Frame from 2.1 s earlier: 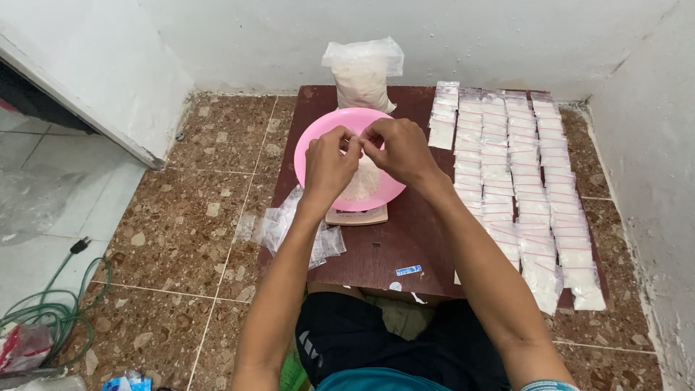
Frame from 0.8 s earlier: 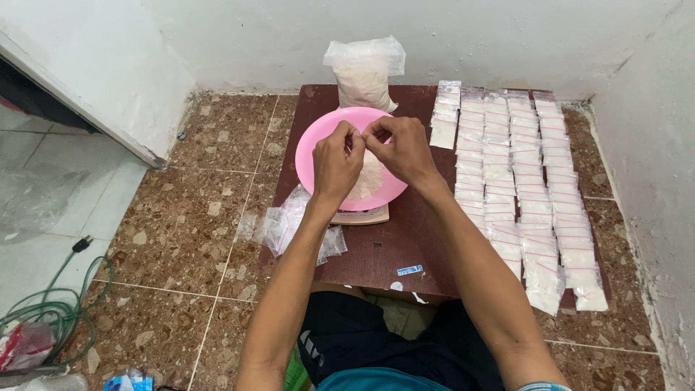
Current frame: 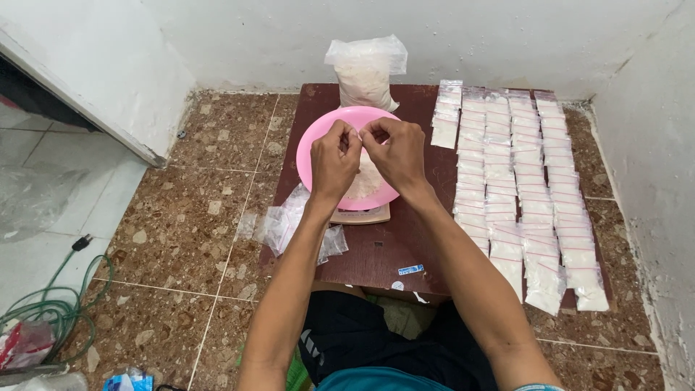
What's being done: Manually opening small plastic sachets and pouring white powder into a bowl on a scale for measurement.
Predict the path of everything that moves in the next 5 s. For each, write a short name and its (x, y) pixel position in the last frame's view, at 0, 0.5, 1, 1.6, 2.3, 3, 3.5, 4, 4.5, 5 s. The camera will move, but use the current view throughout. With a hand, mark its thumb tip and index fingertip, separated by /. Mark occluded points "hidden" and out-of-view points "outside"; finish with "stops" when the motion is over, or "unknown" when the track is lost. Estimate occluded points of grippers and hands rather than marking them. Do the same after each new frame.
small clear zip sachet: (359, 142) (364, 137) (357, 140) (361, 151) (357, 158) (360, 143) (351, 152) (336, 149) (323, 134) (322, 141)
left hand: (354, 135)/(354, 145) (359, 138)/(358, 148) (376, 142)/(354, 110) (376, 153)/(365, 131) (378, 160)/(369, 138) (373, 144)/(359, 137) (368, 157)/(360, 134) (345, 160)/(327, 130) (294, 133)/(315, 119) (269, 132)/(322, 113)
right hand: (362, 133)/(364, 135) (370, 124)/(373, 131) (369, 128)/(369, 128) (376, 144)/(368, 139) (367, 149)/(364, 147) (383, 143)/(381, 137) (361, 144)/(363, 141) (361, 135)/(362, 132) (351, 132)/(351, 132) (356, 149)/(357, 147)

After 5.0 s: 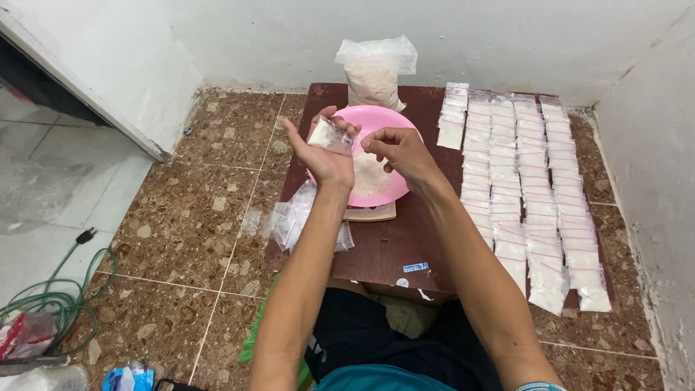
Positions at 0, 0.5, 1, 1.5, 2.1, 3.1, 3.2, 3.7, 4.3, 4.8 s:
small clear zip sachet: (331, 137) (344, 131) (357, 132) stops
left hand: (280, 126)/(332, 109) (293, 106)/(358, 101) (326, 107)/(380, 123) (336, 107)/(384, 124) (329, 110)/(378, 127) (327, 115)/(373, 134) (326, 114)/(373, 133) (315, 113)/(366, 124) stops
right hand: (365, 146)/(365, 144) (389, 131)/(383, 123) (381, 142)/(358, 108) (373, 131)/(373, 131) (372, 124)/(372, 127) (373, 125)/(371, 126) (371, 127)/(371, 127) (384, 133)/(386, 105) (375, 142)/(377, 97) (376, 140)/(374, 96)

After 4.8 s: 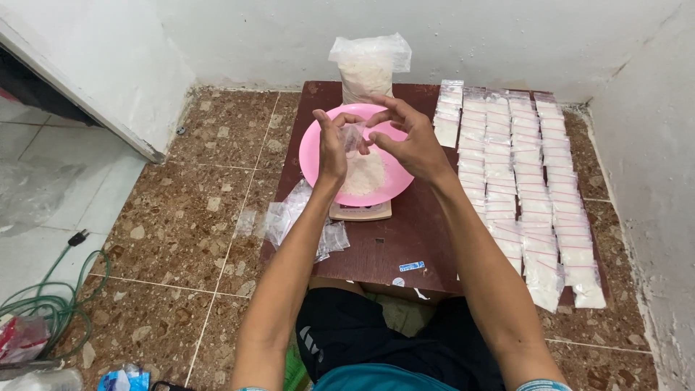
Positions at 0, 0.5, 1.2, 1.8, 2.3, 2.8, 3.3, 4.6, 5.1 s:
small clear zip sachet: (352, 136) (361, 130) (365, 135) (356, 133) (352, 131) (353, 131) (355, 130) (360, 141) (357, 157)
left hand: (313, 113)/(366, 123) (335, 118)/(358, 123) (355, 149)/(354, 145) (343, 147)/(345, 145) (339, 146)/(341, 146) (341, 146)/(342, 146) (340, 146)/(342, 146) (347, 147)/(351, 147) (343, 149)/(346, 150)
right hand: (371, 138)/(369, 94) (380, 124)/(381, 121) (376, 126)/(376, 124) (381, 136)/(378, 123) (373, 156)/(368, 122) (375, 152)/(370, 124) (379, 151)/(376, 119) (368, 155)/(366, 151) (368, 147)/(368, 143)

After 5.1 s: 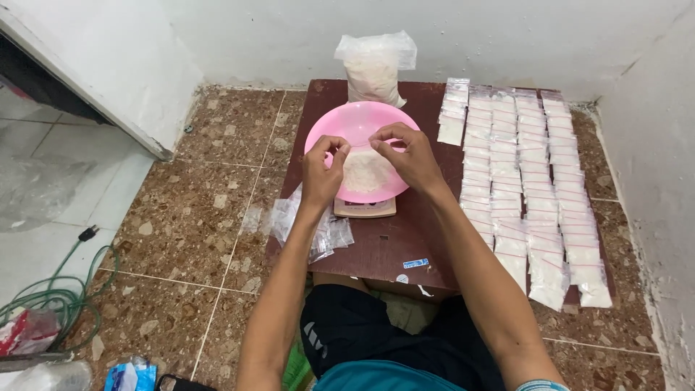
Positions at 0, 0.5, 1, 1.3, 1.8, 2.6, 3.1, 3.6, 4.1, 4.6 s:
small clear zip sachet: (361, 154) (362, 152) (355, 137) (291, 156) (299, 220) hidden hidden hidden hidden hidden
small clear zip sachet: (450, 129) (450, 129) (450, 129) (450, 129) (450, 129) (450, 129) (450, 129) (450, 129) (453, 130) (465, 120)
left hand: (347, 146)/(350, 147) (356, 149)/(356, 149) (349, 152)/(349, 154) (286, 182)/(296, 189) (297, 224)/(297, 241) (456, 230)/(451, 229) (466, 108)/(466, 109) (452, 112)/(448, 114) (453, 126)/(442, 110) (468, 108)/(468, 109)
right hand: (371, 144)/(372, 140) (370, 149)/(371, 144) (368, 153)/(370, 143) (390, 140)/(391, 129) (416, 142)/(411, 134) (498, 148)/(495, 142) (482, 153)/(480, 148) (487, 151)/(485, 148) stops

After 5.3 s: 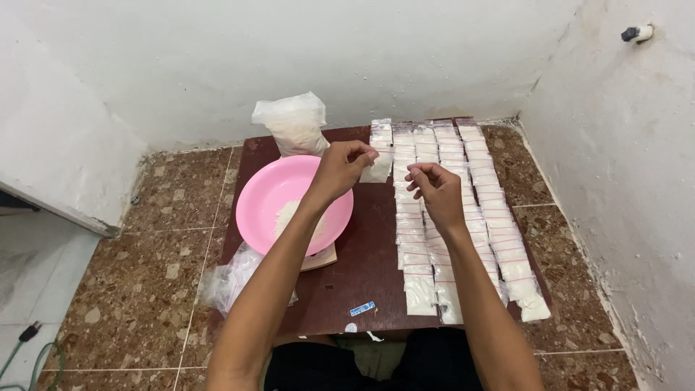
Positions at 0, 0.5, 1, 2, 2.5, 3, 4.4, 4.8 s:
small clear zip sachet: (377, 166) (346, 176) (293, 203) (284, 212) (281, 207) (281, 213) (289, 215) (287, 213)
left hand: (373, 153)/(379, 153) (346, 169)/(350, 166) (286, 185)/(291, 188) (279, 208)/(285, 206) (271, 197)/(268, 195) (274, 203)/(278, 200) (276, 202)/(282, 204) (279, 207)/(281, 208)
right hand: (414, 170)/(409, 168) (358, 164)/(354, 158) (307, 186)/(306, 190) (295, 199)/(295, 197) (290, 203)/(291, 198) (278, 213)/(284, 208) (288, 205)/(291, 206) (285, 205)/(287, 204)

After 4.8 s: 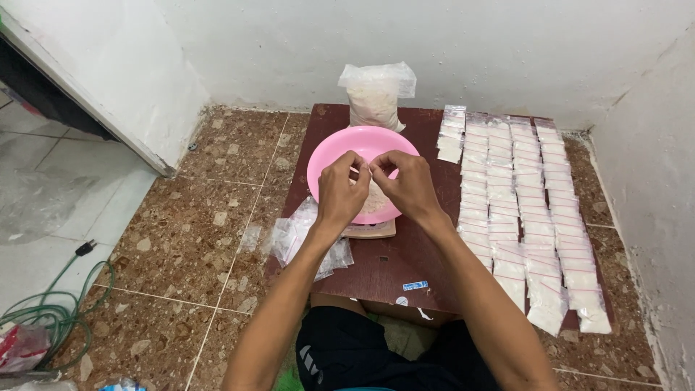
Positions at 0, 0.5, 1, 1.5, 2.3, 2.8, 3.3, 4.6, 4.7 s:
left hand: (366, 168)/(366, 171) (365, 168)/(364, 173) (371, 177)/(368, 182) (380, 181)/(361, 141) (383, 187)/(379, 163) (382, 188)/(380, 169) (368, 186)/(365, 167) (348, 176)/(342, 157) (350, 175)/(342, 161)
right hand: (371, 168)/(373, 168) (370, 166)/(371, 168) (376, 161)/(376, 163) (378, 163)/(380, 162) (385, 176)/(373, 171) (377, 180)/(376, 173) (381, 169)/(376, 170) (365, 178)/(367, 165) (365, 174)/(370, 161)

